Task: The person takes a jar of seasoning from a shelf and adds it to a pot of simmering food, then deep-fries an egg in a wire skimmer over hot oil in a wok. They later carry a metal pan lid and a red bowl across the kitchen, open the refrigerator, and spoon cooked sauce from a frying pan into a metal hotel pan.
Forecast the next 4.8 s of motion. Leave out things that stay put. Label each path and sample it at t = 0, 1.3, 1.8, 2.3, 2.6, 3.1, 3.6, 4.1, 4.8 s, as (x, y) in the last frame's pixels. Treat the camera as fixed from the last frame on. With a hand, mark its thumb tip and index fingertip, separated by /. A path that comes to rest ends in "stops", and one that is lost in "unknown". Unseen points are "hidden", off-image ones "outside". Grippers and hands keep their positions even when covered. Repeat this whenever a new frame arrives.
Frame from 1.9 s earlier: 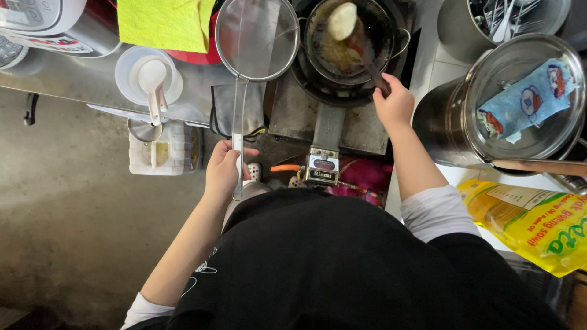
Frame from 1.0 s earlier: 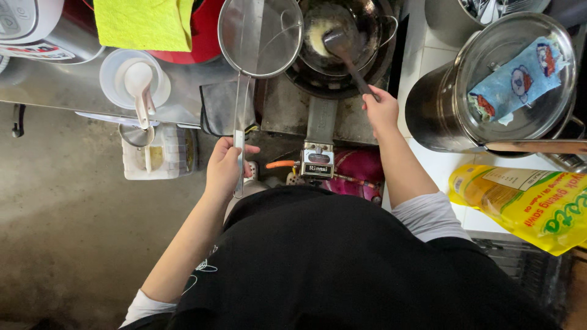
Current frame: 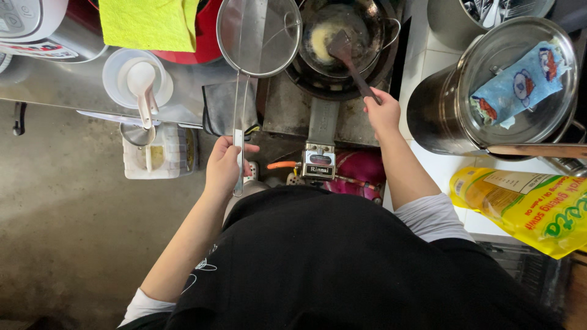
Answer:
wire mesh skimmer: (259, 35) (317, 11) (332, 35) (351, 11) (346, 9) (339, 15) (338, 29) (330, 30) (342, 20)
dark wooden spatula: (353, 68) (371, 80) (397, 71) (390, 55) (362, 44) (335, 35) (331, 52) stops
fried egg: (322, 40) (322, 40) (344, 48) (356, 2) outside (343, 18) (343, 25) (332, 25) (350, 20)
left hand: (237, 147)/(240, 143) (289, 48)/(282, 42) (294, 71)/(300, 77) (310, 80)/(311, 89) (309, 81)/(312, 92) (305, 82)/(305, 91) (303, 75)/(301, 83) (294, 71)/(294, 76) (298, 76)/(297, 84)
right hand: (366, 97)/(368, 86) (377, 111)/(383, 97) (399, 112)/(405, 98) (394, 108)/(402, 91) (375, 103)/(381, 86) (326, 92)/(350, 73) (367, 126)/(372, 118) (325, 179)/(327, 180) (325, 150)/(325, 157)

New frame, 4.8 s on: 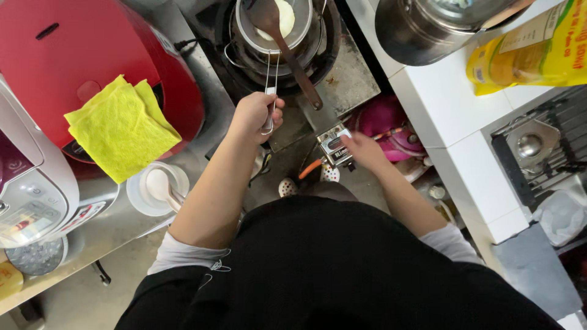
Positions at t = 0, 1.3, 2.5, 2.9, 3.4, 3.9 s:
wire mesh skimmer: (273, 24) (289, 29) (287, 6) (288, 5) (284, 7) (299, 11)
dark wooden spatula: (286, 53) (342, 33) (338, 61) (334, 63) (325, 66) (337, 79)
fried egg: (280, 19) (287, 29) (285, 7) (285, 8) (282, 14) (297, 16)
left hand: (272, 95)/(276, 102) (288, 105)/(295, 108) (293, 92)/(296, 91) (294, 93)/(296, 91) (285, 91)/(290, 91) (296, 99)/(299, 98)
right hand: (338, 135)/(341, 139) (375, 74)/(378, 58) (352, 70)/(349, 76) (352, 75)/(349, 80) (341, 75)/(341, 83) (350, 92)/(347, 94)

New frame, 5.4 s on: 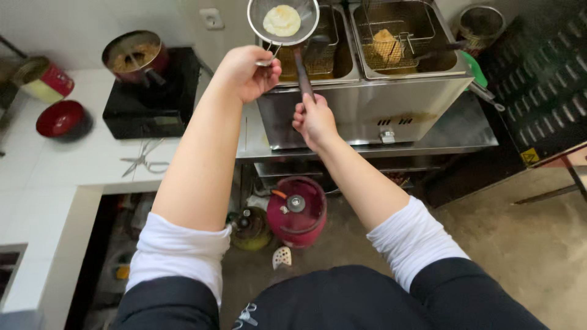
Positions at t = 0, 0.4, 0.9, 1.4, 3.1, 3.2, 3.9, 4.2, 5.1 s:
wire mesh skimmer: (283, 18) (305, 13) (311, 16) (309, 10) (309, 10) (309, 10) hidden hidden hidden
dark wooden spatula: (302, 73) (306, 49) (295, 50) (283, 51) hidden hidden hidden hidden hidden
fried egg: (282, 20) (304, 18) (314, 22) (312, 17) (312, 17) (312, 17) hidden hidden hidden
wire fryer basket with black handle: (396, 39) (396, 39) (396, 39) (398, 33) (380, 34) hidden hidden hidden hidden
metal stirring spoon: (134, 62) (134, 62) (134, 62) (134, 62) (134, 62) (134, 62) (134, 62) (134, 62) (132, 51)
left hand: (269, 49)/(273, 55) (291, 25)/(291, 32) (286, 38)/(296, 64) (251, 88)/(273, 97) (221, 221)/(231, 226) (204, 227)/(217, 230) (76, 322)/(97, 312) (21, 270)/(44, 263) (63, 223)/(81, 222)
right hand: (305, 90)/(304, 92) (304, 53)/(294, 59) (387, 124)/(389, 117) (447, 23)/(466, 25) unknown

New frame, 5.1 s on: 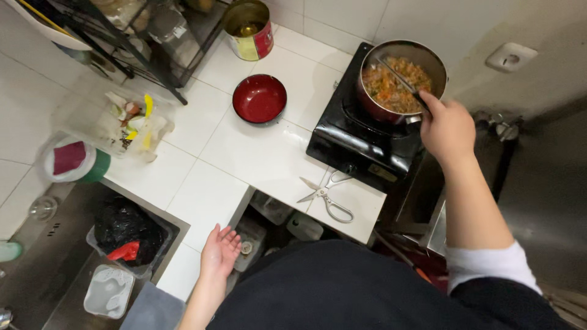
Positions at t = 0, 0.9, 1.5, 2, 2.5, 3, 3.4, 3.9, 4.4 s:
metal stirring spoon: (400, 79) (404, 87) (421, 89) (405, 88) hidden hidden hidden hidden hidden
left hand: (217, 221)/(230, 224) (219, 211)/(232, 216) (232, 209)/(245, 214) (233, 216)/(246, 221) (186, 294)/(203, 287) outside outside outside outside
right hand: (428, 113)/(425, 96) (431, 130)/(425, 107) (437, 129)/(436, 111) (413, 141)/(424, 112) (263, 198)/(239, 188) outside outside outside outside

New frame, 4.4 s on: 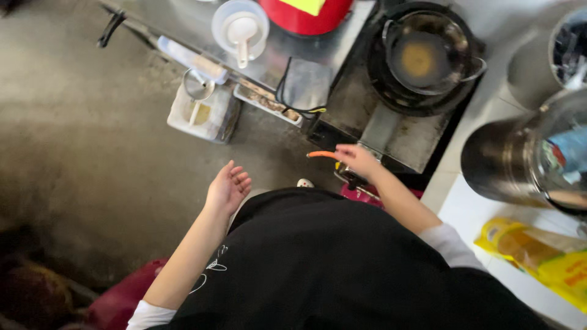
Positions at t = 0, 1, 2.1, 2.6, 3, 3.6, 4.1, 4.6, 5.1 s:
grey cloth with black trim: (305, 85) (260, 99) (270, 161) (312, 141) (441, 119) (488, 70) (468, 77) (456, 87) (453, 96)
left hand: (231, 163)/(241, 169) (191, 137)/(204, 138) (252, 153)/(259, 123) (295, 140)/(299, 126) (309, 115)/(307, 115) (282, 135)/(279, 138) (275, 142)/(274, 149) stops
right hand: (332, 153)/(332, 143) (273, 112)/(274, 88) (276, 163)/(288, 146) (318, 151)/(328, 141) (444, 124)/(459, 119) (486, 45)/(502, 55) (486, 57)/(489, 62) (462, 71)/(463, 79) (463, 81)/(464, 86)

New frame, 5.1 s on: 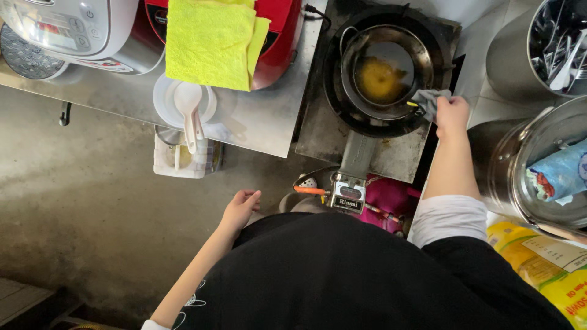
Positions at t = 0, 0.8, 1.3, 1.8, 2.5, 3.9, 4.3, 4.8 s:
small two-handled steel wok: (387, 72) (395, 94) (372, 186) (343, 263) (327, 232) (314, 180) (322, 174) hidden
grey cloth with black trim: (429, 104) (417, 141) (389, 232) (348, 313) (325, 267) (339, 172) (287, 222) (254, 100)
left hand: (259, 191)/(259, 193) (218, 192)/(223, 194) (175, 197)/(184, 199) (208, 211)/(209, 214) (209, 216)/(209, 215) (222, 217)/(226, 222) (192, 218)/(196, 221) (113, 241)/(128, 242)
right hand: (437, 87)/(439, 91) (438, 134)/(439, 140) (406, 235)/(406, 236) (362, 314)/(360, 320) (336, 266)/(338, 269) (346, 170)/(345, 167) (302, 213)/(301, 214) (249, 120)/(262, 109)

